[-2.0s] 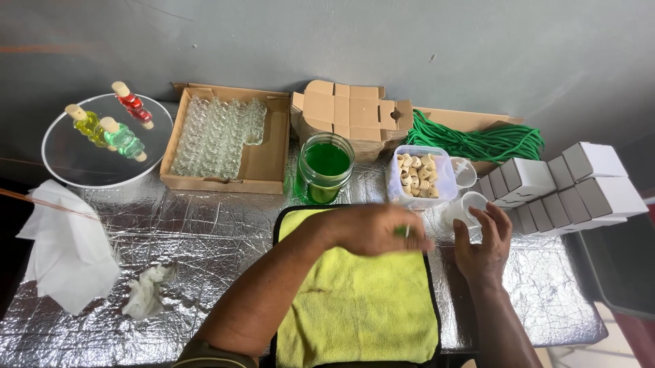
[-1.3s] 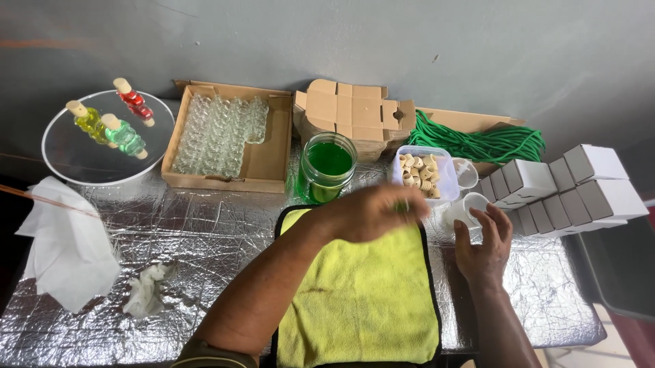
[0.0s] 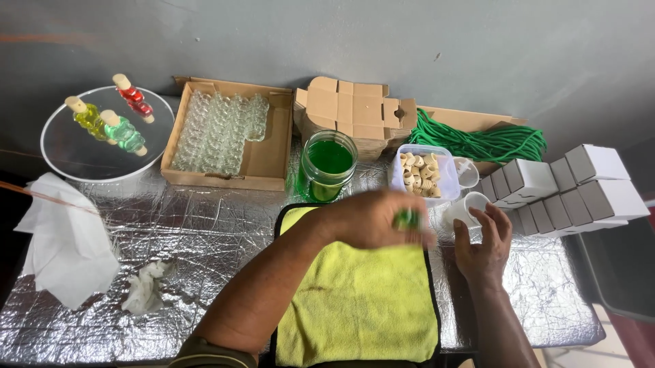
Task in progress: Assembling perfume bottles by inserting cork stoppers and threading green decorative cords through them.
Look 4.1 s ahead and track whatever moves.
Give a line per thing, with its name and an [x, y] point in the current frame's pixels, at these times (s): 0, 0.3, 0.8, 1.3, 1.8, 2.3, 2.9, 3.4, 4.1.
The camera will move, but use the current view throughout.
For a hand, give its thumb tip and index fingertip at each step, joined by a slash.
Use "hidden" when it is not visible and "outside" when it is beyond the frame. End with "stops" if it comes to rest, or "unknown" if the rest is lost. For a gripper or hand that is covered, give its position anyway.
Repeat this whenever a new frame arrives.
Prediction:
small glass bottle of green perfume: [406, 219] [339, 133] [352, 141] [397, 240] [392, 226] [349, 147] [309, 119] [390, 171] [368, 151]
left hand: [425, 243]/[422, 236] [335, 121]/[341, 117] [371, 135]/[374, 133] [420, 267]/[413, 263] [414, 241]/[417, 247] [348, 128]/[358, 128] [298, 110]/[306, 98] [413, 181]/[408, 176] [332, 121]/[382, 131]

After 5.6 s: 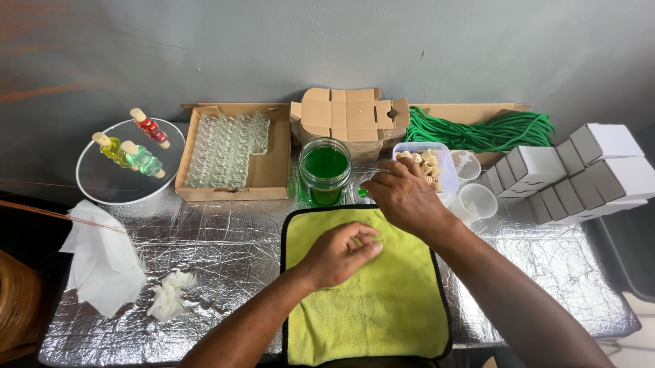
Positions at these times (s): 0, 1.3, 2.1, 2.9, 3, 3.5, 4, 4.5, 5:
wooden bottle cap: hidden hidden hidden hidden [433, 160] [421, 169] [402, 205] [380, 224] [380, 193]
single green cord: hidden hidden hidden hidden hidden [480, 103] [504, 110] [359, 261] [359, 248]
left hand: [377, 244]/[375, 233] [410, 237]/[410, 223] [424, 165]/[427, 156] [424, 164]/[425, 163] [433, 167]/[427, 165] [430, 175]/[420, 158] [407, 220]/[411, 195] [388, 245]/[392, 217] [385, 207]/[391, 188]
right hand: [367, 192]/[366, 188] [469, 158]/[460, 151] [440, 127]/[435, 116] [433, 130]/[430, 126] [434, 130]/[432, 124] [483, 82]/[486, 71] [510, 122]/[520, 116] [423, 198]/[403, 189] [402, 168]/[391, 162]

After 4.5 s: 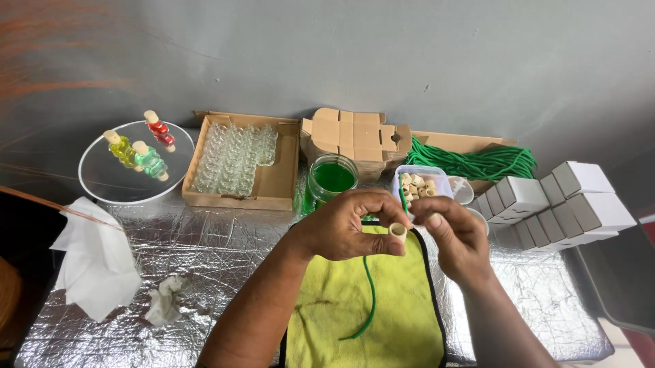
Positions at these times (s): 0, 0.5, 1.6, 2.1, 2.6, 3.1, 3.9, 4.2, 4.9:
wooden bottle cap: [397, 233] [394, 206] [372, 172] [376, 175] [379, 177] [377, 176] [379, 179] [382, 176] [383, 175]
single green cord: [367, 271] [369, 258] [384, 236] [383, 237] [381, 237] stops
left hand: [405, 253]/[408, 228] [399, 219]/[405, 202] [373, 187]/[374, 160] [377, 190]/[379, 164] [383, 190]/[383, 165] [383, 192]/[379, 167] [383, 196]/[376, 177] [374, 174]/[378, 173] [370, 168]/[375, 173]
right hand: [431, 214]/[412, 204] [412, 185]/[402, 179] [394, 182]/[391, 185] [392, 181]/[391, 185] [391, 180]/[388, 186] [386, 177]/[383, 174] [385, 185]/[381, 168] [387, 181]/[383, 164] [387, 179]/[382, 162]

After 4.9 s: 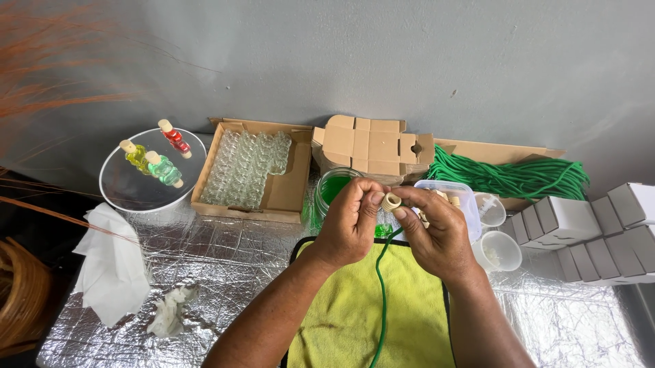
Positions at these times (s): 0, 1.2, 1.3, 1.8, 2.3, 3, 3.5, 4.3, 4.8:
wooden bottle cap: [391, 201] [395, 201] [394, 202] [398, 200] [402, 200] [407, 196] [412, 193] [405, 199] [362, 191]
single green cord: [381, 276] [384, 276] [384, 276] [406, 263] [413, 248] [394, 190] [387, 183] [379, 187] [354, 185]
left hand: [376, 193]/[384, 198] [382, 191]/[379, 206] [381, 191]/[377, 206] [366, 179]/[367, 197] [337, 165]/[344, 184] [302, 150]/[313, 171] [285, 144]/[297, 166] [269, 142]/[287, 156] [221, 136]/[238, 145]
right hand: [395, 206]/[390, 188] [386, 208]/[385, 185] [385, 209]/[384, 185] [390, 208]/[388, 186] [392, 208]/[392, 184] [398, 203]/[398, 179] [403, 201]/[405, 178] [403, 213]/[407, 176] [469, 220]/[460, 214]

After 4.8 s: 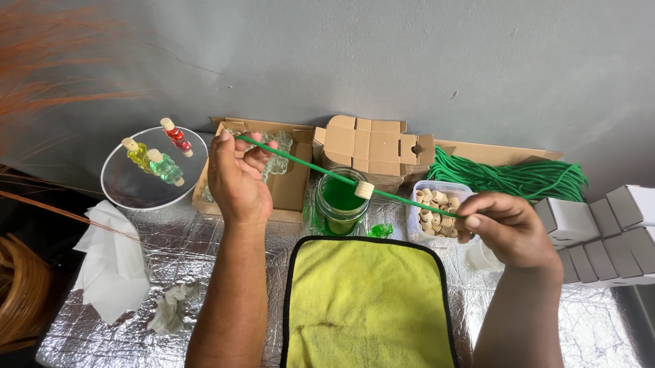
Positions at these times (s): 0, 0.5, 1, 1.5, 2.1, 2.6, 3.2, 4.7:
wooden bottle cap: [364, 190] [356, 179] [342, 234] [375, 241] [367, 237] [356, 249] [370, 258] [369, 172]
single green cord: [356, 184] [372, 180] [374, 231] [370, 220] [387, 200] [383, 218] [384, 241] [354, 213]
left hand: [225, 135]/[241, 143] [212, 139]/[225, 152] [335, 173]/[335, 187] [381, 194]/[377, 167] [384, 190]/[387, 179] [390, 199]/[383, 183] [403, 206]/[394, 198] [358, 175]/[371, 190]
right hand: [470, 220]/[461, 214] [557, 215]/[537, 208] [424, 209]/[419, 206] [399, 206]/[396, 206] [389, 207]/[388, 209] [407, 198]/[403, 189] [410, 198]/[404, 195] [336, 265]/[339, 269]

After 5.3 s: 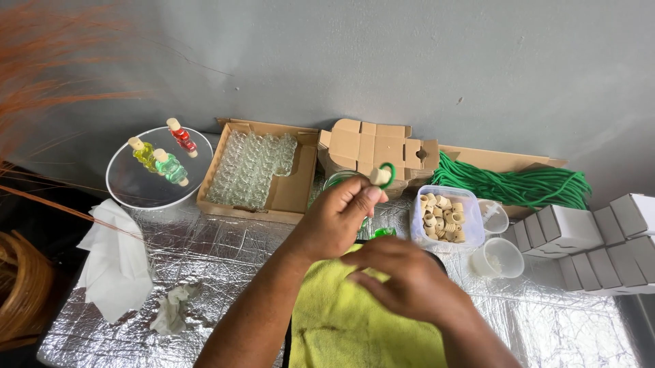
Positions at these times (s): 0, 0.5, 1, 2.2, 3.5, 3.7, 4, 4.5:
wooden bottle cap: [379, 177] [411, 217] [423, 201] [417, 198] [421, 202] [417, 196] [414, 193] [409, 192]
single green cord: [390, 172] [425, 218] [407, 207] [409, 204] [412, 209] [408, 203] [407, 199] [414, 201]
left hand: [373, 193]/[383, 203] [397, 222]/[390, 232] [396, 211]/[385, 226] [407, 209]/[409, 225] [408, 204]/[410, 223] [401, 202]/[411, 216] [402, 196]/[421, 202] [413, 203]/[435, 215]
right hand: [348, 279]/[342, 261] [409, 226]/[403, 203] [415, 213]/[421, 188] [430, 195]/[420, 181] [440, 189]/[422, 173] [448, 190]/[421, 176] [409, 209]/[398, 191] [422, 200]/[405, 179]

